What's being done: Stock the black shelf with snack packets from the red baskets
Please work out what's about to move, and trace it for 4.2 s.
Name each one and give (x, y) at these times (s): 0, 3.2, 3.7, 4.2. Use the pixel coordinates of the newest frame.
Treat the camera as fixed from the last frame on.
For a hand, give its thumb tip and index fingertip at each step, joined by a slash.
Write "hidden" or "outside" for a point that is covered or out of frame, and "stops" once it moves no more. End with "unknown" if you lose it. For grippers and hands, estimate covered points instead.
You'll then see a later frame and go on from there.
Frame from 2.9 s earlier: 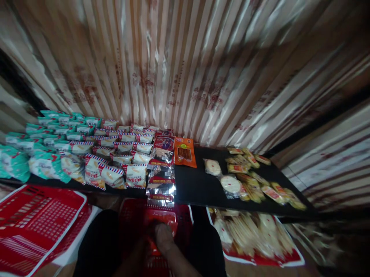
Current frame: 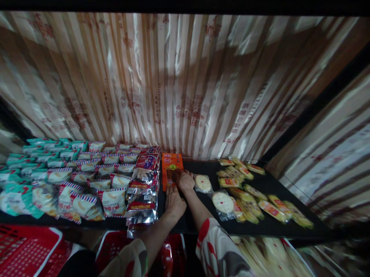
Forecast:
right hand: (178, 174)/(179, 174) outside outside outside/(209, 261)

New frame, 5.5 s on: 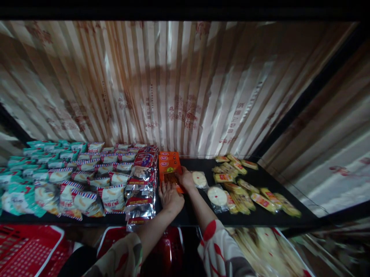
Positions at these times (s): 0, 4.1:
right hand: (177, 173)/(179, 168) outside

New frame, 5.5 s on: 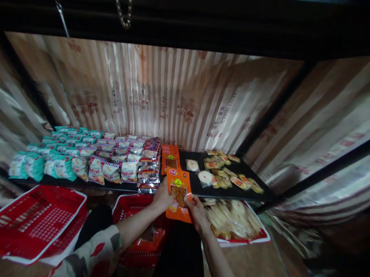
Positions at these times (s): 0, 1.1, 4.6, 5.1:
orange snack packet: (179, 196) (171, 169) stops
orange snack packet: hidden hidden (143, 232) (169, 242)
left hand: (171, 193)/(170, 179) (173, 183)/(175, 173) (143, 231)/(143, 237) unknown
right hand: (184, 197)/(187, 197) (179, 167)/(182, 163) (146, 220)/(145, 225) (176, 235)/(172, 232)

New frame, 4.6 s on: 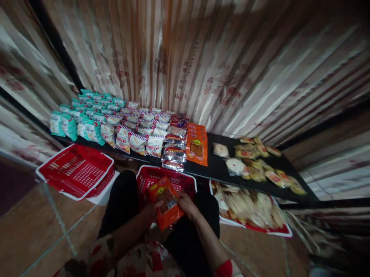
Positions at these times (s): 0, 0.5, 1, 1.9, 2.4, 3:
orange snack packet: (165, 202) (197, 222) (214, 226) (210, 199) (213, 189) (204, 159)
right hand: (170, 194)/(168, 197) (208, 219)/(200, 213) (220, 228)/(210, 215) (212, 204)/(208, 197) (223, 188)/(217, 183) (212, 161)/(213, 156)

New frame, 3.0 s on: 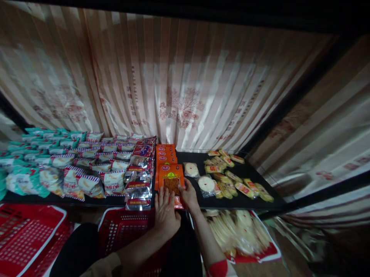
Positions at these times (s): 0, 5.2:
left hand: (174, 215)/(173, 193) (185, 260)/(185, 251)
right hand: (180, 185)/(181, 178) outside/(172, 269)

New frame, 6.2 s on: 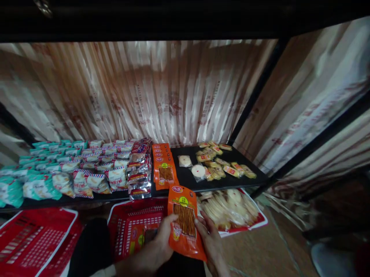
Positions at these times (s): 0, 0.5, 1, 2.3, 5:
orange snack packet: (184, 221) (175, 201) (169, 188) (167, 181) (169, 182)
left hand: (179, 215)/(186, 215) (170, 206)/(168, 199) unknown
right hand: (197, 218)/(199, 211) (184, 195)/(184, 188) (177, 182)/(178, 176) (176, 175)/(176, 173) (139, 225)/(140, 230)

